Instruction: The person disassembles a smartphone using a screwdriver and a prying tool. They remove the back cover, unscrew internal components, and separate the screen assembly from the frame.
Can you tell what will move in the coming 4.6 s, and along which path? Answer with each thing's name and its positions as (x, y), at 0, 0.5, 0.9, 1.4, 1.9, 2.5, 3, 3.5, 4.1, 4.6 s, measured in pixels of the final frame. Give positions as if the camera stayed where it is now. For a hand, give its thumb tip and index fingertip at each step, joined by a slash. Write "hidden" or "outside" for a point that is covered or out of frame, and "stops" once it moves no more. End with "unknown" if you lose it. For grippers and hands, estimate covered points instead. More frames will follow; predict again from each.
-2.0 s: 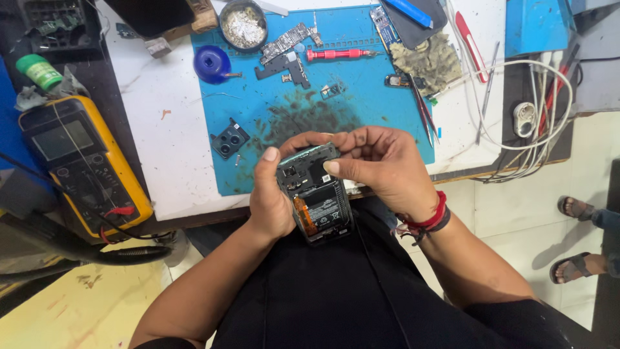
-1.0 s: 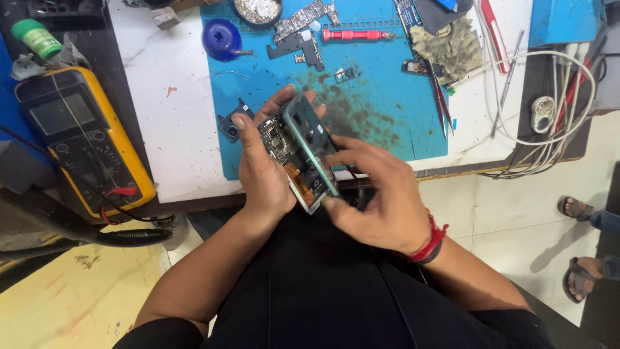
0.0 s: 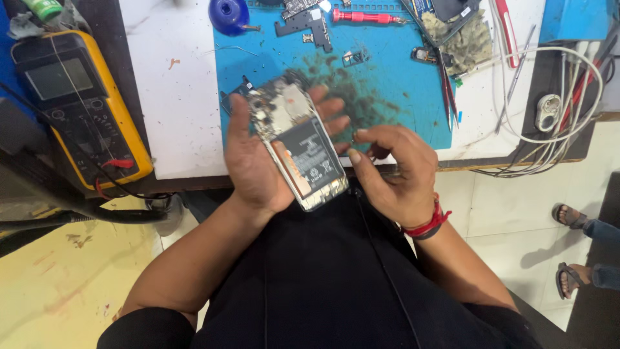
smartphone chassis with battery: (298, 143) (289, 120) (338, 170) (320, 129) (323, 126) (321, 126) (328, 130) (310, 139) (333, 128) (306, 126)
red tweezers: (449, 95) (449, 95) (449, 95) (449, 95) (448, 84) (431, 129) (447, 125) (446, 127) (445, 132) (392, 162)
left hand: (229, 102)/(321, 95) (176, 129)/(278, 63) (332, 155)/(350, 138) (329, 158)/(328, 87) (333, 158)/(330, 92) (333, 158)/(328, 106) (345, 147)/(346, 107) (341, 144)/(348, 104) (341, 153)/(350, 109) (342, 153)/(341, 105)
right hand: (355, 150)/(364, 133) (350, 152)/(340, 141) (384, 126)/(388, 108) (406, 104)/(409, 91) (441, 97)/(451, 96) (394, 122)/(402, 113) (409, 119)/(401, 120) (402, 121)/(398, 121) (401, 123)/(417, 117) (365, 147)/(380, 141)

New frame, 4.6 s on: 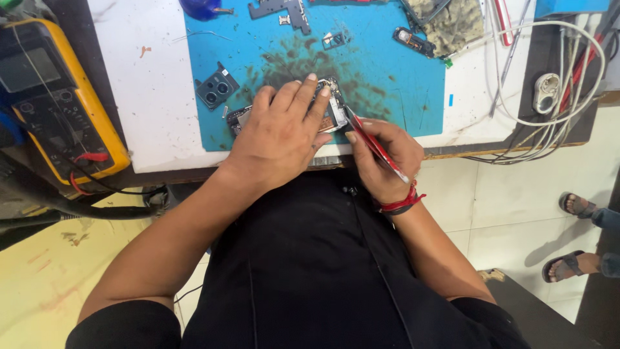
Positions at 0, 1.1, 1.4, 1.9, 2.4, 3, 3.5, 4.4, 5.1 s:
red tweezers: (373, 143) (356, 142) (359, 151) (357, 149) (348, 155) (346, 164) (349, 170) (377, 139) (381, 98)
left hand: (329, 139)/(325, 88) (328, 138)/(322, 86) (327, 135)/(321, 85) (328, 135)/(320, 85) (329, 136)/(321, 86) (327, 141)/(319, 91) (324, 113)/(323, 76) (295, 95)/(288, 84) (314, 140)/(295, 100)
right hand: (353, 133)/(368, 125) (350, 126)/(356, 116) (351, 124)/(351, 118) (350, 122)/(350, 116) (348, 124)/(349, 116) (343, 129)/(339, 118) (336, 131)/(342, 119) (360, 123)/(362, 117) (367, 94)/(373, 76)

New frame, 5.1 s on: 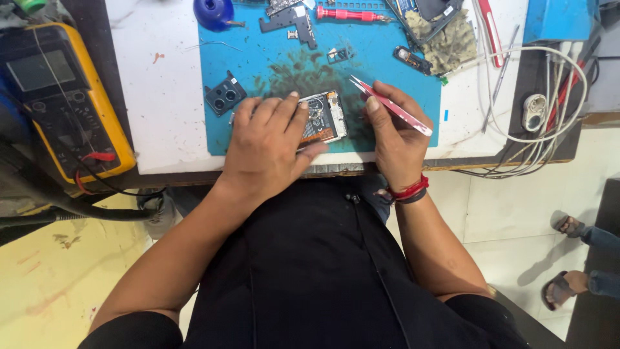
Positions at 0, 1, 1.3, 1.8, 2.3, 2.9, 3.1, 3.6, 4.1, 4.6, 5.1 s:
smartphone chassis with battery: (305, 121) (280, 125) (282, 126) (282, 126) (283, 128) (284, 128) (281, 128) (293, 127) (294, 124) (298, 101) (278, 106)
phone screen panel with orange flex: hidden hidden hidden hidden hidden hidden hidden hidden hidden (341, 98) (332, 131)
red tweezers: (392, 107) (392, 103) (388, 102) (380, 98) (378, 66) (353, 89) (345, 96) (360, 76) (379, 86) (369, 98) (407, 88)
left hand: (319, 145)/(302, 107) (321, 158)/(326, 114) (323, 158)/(323, 106) (325, 155)/(316, 100) (325, 155)/(317, 99) (324, 156)/(315, 100) (325, 157)/(314, 102) (317, 159)/(303, 87) (311, 158)/(285, 106) (310, 121)/(269, 73) (245, 63)/(298, 67)
right hand: (371, 103)/(377, 87) (368, 101)/(369, 97) (360, 100)/(361, 97) (348, 98)/(356, 98) (353, 73)/(355, 85) (368, 100)/(363, 104) (333, 109)/(343, 99) (350, 87)/(356, 90) (360, 98)/(357, 90) (344, 111)/(349, 92) (377, 100)/(375, 101)

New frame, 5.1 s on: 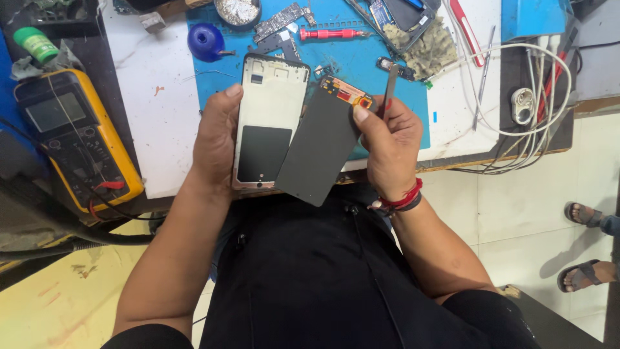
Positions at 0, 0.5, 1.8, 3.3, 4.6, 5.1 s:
smartphone chassis with battery: (268, 122) (259, 118) (307, 125) (241, 116) (308, 113) (308, 108)
phone screen panel with orange flex: (323, 142) (360, 147) (428, 1) stops
red tweezers: (388, 95) (405, 99) (394, 81) hidden (393, 43) (393, 43)
left hand: (234, 86)/(285, 85) (218, 85)/(277, 76) (153, 133)/(273, 111) (234, 131)/(253, 104) (304, 155)/(278, 110) (291, 155)/(271, 115)
right hand: (362, 109)/(360, 110) (389, 110)/(377, 95) (369, 103)/(366, 93) (301, 72)/outside (415, 105)/(430, 90) (428, 95)/(437, 87)

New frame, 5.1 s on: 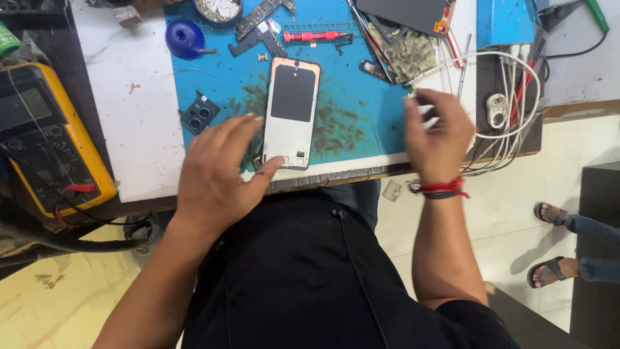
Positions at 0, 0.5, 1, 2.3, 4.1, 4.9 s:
smartphone chassis with battery: (292, 113) (293, 110) (291, 113) (297, 130) (293, 124) (279, 131)
red utility knife: hidden hidden (572, 83) (315, 88) hidden (396, 50)
left hand: (276, 161)/(254, 120) (287, 161)/(265, 115) (295, 170)/(269, 115) (301, 185)/(270, 118) (312, 166)/(271, 105) (293, 164)/(287, 120)
right hand: (410, 100)/(419, 91) (568, 83)/(573, 75) (558, 89)/(560, 91) (296, 79)/(298, 71) outside (333, 122)/(339, 102)

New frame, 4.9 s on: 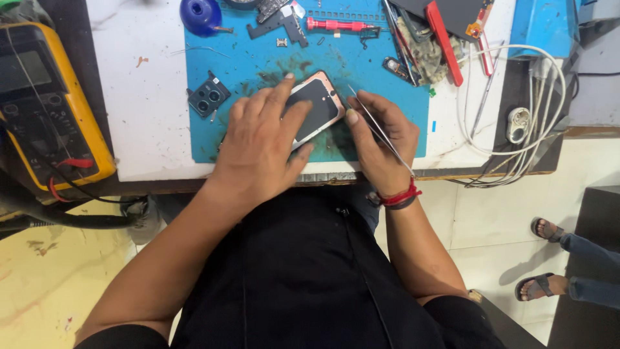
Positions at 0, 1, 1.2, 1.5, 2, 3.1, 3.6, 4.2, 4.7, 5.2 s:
smartphone chassis with battery: (295, 118) (300, 131) (300, 130) (291, 130) (291, 131) (291, 129) (294, 129) (291, 133) (297, 129) (300, 127)
thin metal prying tool: (381, 131) (430, 154) (403, 139) (370, 146) (366, 149) (373, 132) (378, 125) (303, 137) (276, 143) (260, 145)
left hand: (307, 155)/(305, 108) (301, 142)/(293, 142) (326, 168)/(315, 154) (323, 155)/(324, 120) (319, 154)/(323, 119) (311, 158)/(322, 120) (312, 159)/(323, 121) (334, 186)/(321, 137) (334, 187)/(325, 136) (329, 160)/(327, 118)
right hand: (352, 114)/(360, 94) (394, 141)/(399, 139) (382, 119)/(391, 106) (351, 123)/(355, 108) (344, 119)/(345, 108) (340, 106)/(340, 94) (343, 103)/(344, 92) (303, 125)/(297, 105) (287, 132)/(277, 113) (273, 145)/(259, 122)

